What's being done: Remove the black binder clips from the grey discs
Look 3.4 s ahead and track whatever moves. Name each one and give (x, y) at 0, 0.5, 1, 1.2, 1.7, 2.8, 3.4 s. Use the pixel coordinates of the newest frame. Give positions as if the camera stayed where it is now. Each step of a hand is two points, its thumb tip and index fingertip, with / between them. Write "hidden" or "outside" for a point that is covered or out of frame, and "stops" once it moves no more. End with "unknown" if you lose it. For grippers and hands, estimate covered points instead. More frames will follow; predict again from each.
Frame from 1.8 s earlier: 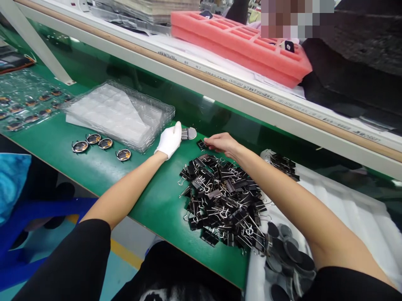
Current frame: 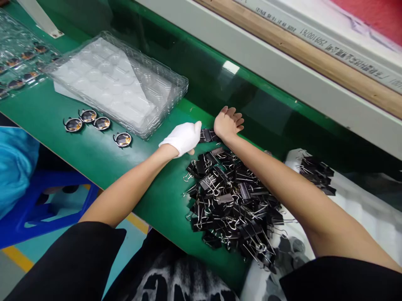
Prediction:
grey disc with binder clip attached: (206, 135) (216, 132) (251, 163) (258, 171) outside (337, 198) (334, 200)
black binder clip: (213, 135) (230, 131) (260, 160) (265, 169) outside (332, 198) (329, 199)
left hand: (201, 124)/(196, 146) (206, 120)/(203, 142) (232, 140)/(207, 152) (235, 146)/(210, 157) (219, 127)/(222, 122) (219, 127)/(220, 127) (207, 124)/(209, 125)
right hand: (226, 108)/(222, 113) (223, 136)/(221, 126) (246, 164)/(253, 168) (251, 174)/(258, 178) (373, 200)/(356, 186) (322, 198)/(327, 191) (330, 202)/(320, 201)

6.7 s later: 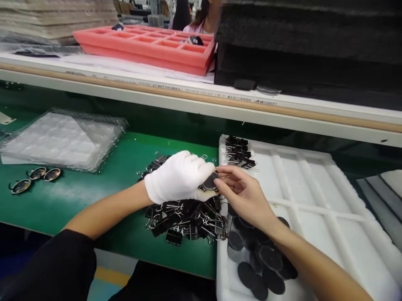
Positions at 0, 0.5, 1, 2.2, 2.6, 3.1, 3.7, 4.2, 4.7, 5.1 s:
round watch case: (207, 183) (232, 173) (224, 187) hidden hidden hidden hidden hidden hidden hidden
grey disc: (211, 180) (233, 171) (224, 186) (240, 166) (242, 167) (263, 154) (237, 178) (255, 163) (242, 192) (240, 199)
black binder clip: hidden hidden (213, 174) (226, 166) (228, 168) (256, 167) (232, 191) (250, 175) (257, 192) (250, 198)
black binder clip: hidden hidden hidden hidden hidden hidden (218, 168) (215, 167) (226, 194) (229, 200)
left hand: (218, 187)/(206, 175) (190, 167)/(174, 167) (206, 165)/(186, 173) (217, 172)/(201, 182) (221, 174)/(205, 183) (207, 189)/(195, 185) (218, 180)/(202, 177) (213, 178)/(191, 180) (225, 208)/(199, 203) (226, 212)/(199, 206)
right hand: (213, 180)/(215, 174) (232, 171)/(229, 173) (223, 191)/(219, 184) (240, 166)/(238, 170) (238, 165)/(234, 171) (263, 151)/(254, 153) (235, 181)/(226, 174) (247, 161)/(250, 168) (241, 199)/(238, 200) (243, 199)/(236, 204)

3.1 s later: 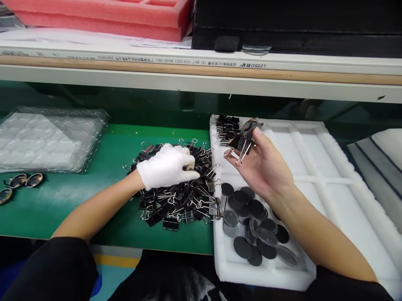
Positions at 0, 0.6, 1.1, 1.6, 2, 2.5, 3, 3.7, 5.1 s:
grey disc: (250, 129) (222, 159) (241, 140) (231, 173) (229, 180) (227, 172) (216, 161) (219, 161) (239, 150)
black binder clip: (244, 145) (218, 174) (237, 155) (245, 171) (238, 178) (234, 169) (229, 159) (232, 160) (245, 151)
black binder clip: hidden (208, 151) (205, 151) (219, 177) (223, 182) (222, 171) (208, 156) (212, 158) (229, 151)
left hand: (198, 174)/(185, 172) (205, 164)/(189, 162) (200, 163)/(177, 167) (216, 190)/(189, 189) (217, 195)/(191, 192) (214, 165)/(205, 194) (211, 166)/(191, 176) (209, 167)/(205, 158) (187, 144)/(186, 135)
right hand: (249, 126)/(241, 130) (220, 162)/(212, 156) (232, 140)/(237, 146) (230, 180)/(228, 181) (232, 179)/(226, 186) (232, 163)/(219, 168) (214, 171)/(218, 153) (218, 167)/(222, 155) (250, 157)/(250, 152)

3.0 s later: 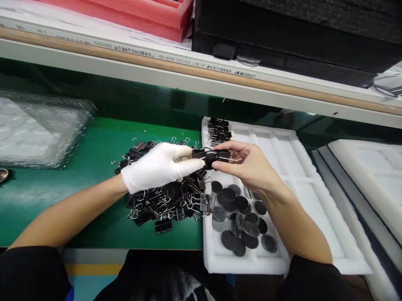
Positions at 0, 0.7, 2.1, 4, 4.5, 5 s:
grey disc: (211, 158) (213, 158) (229, 150) (222, 153) (222, 153) hidden
black binder clip: (224, 156) (226, 157) (234, 151) (228, 153) (228, 153) hidden
black binder clip: (199, 156) (203, 158) (219, 151) (219, 151) (219, 151) hidden
round watch case: hidden hidden hidden (110, 173) (106, 159) (178, 156)
grey disc: hidden hidden hidden (207, 183) (208, 183) (196, 166)
left hand: (206, 162)/(186, 173) (204, 164)/(199, 157) (183, 141)/(181, 133) (110, 186)/(103, 161) (112, 164)/(114, 159) (174, 148)/(181, 139)
right hand: (208, 167)/(211, 152) (212, 164)/(215, 154) (238, 158)/(238, 154) (213, 185)/(207, 184) (212, 186)/(206, 184) (198, 173)/(204, 158)

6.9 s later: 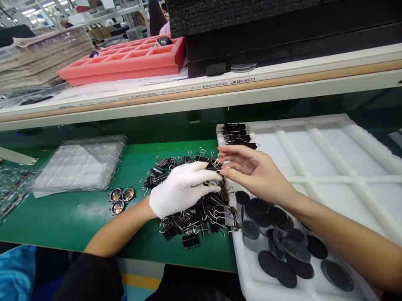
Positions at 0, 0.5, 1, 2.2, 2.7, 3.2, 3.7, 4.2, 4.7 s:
grey disc: (212, 180) (208, 180) (198, 166) (198, 165) (187, 160) (194, 166) (195, 169) (187, 163) (193, 166)
black binder clip: (215, 168) (214, 171) (223, 158) (203, 161) (192, 149) (196, 158) (197, 166) (184, 153) (188, 157)
black binder clip: hidden hidden hidden hidden hidden (206, 166) (207, 170) (214, 159) (210, 167)
left hand: (221, 187)/(220, 181) (217, 190)/(218, 185) (207, 166)/(202, 162) (211, 166)/(204, 160) (192, 145)/(192, 135) (211, 163)/(204, 147) (216, 176)/(206, 158) (195, 145)/(184, 146) (202, 153)/(184, 152)
right hand: (218, 172)/(218, 151) (220, 176)/(214, 158) (232, 149)/(230, 147) (215, 174)/(223, 172) (222, 181)/(238, 187) (217, 168)/(217, 161) (217, 181)/(213, 164) (222, 163)/(225, 154) (217, 170)/(218, 162)

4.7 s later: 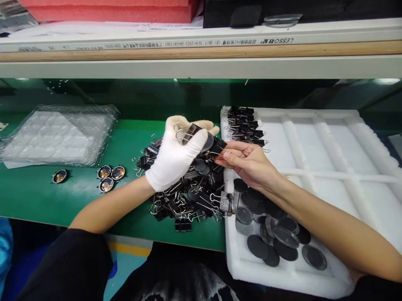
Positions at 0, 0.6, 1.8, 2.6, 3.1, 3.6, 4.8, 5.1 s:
grey disc: (205, 141) (201, 149) (277, 135) (268, 152) (239, 160) stops
black binder clip: (193, 133) (196, 137) (237, 134) (244, 150) (242, 160) hidden hidden hidden
black binder clip: (217, 148) (213, 150) (283, 132) (269, 151) (260, 158) hidden hidden hidden
round watch case: (118, 173) (118, 173) (118, 173) (118, 173) (118, 173) (117, 162) (217, 149) (202, 138)
grey disc: hidden hidden hidden hidden hidden hidden (218, 145) (201, 135)
left hand: (213, 129)/(186, 128) (213, 133)/(191, 128) (238, 142)/(226, 132) (237, 156)/(226, 148) (110, 160)/(111, 148) (124, 167)/(120, 157) (221, 147)/(209, 152) (208, 135)/(203, 133)
right hand: (222, 153)/(222, 146) (219, 155)/(223, 149) (266, 140)/(259, 129) (274, 162)/(267, 155) unknown

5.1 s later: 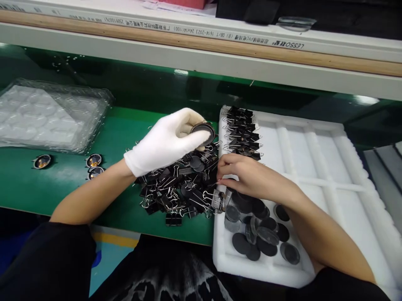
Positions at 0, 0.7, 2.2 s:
grey disc: (202, 132) (204, 148) (198, 141)
left hand: (209, 133)/(205, 130) (216, 156)/(218, 152) (214, 153)/(211, 130)
right hand: (222, 180)/(222, 183) (224, 154)/(224, 129) (221, 150)/(221, 139)

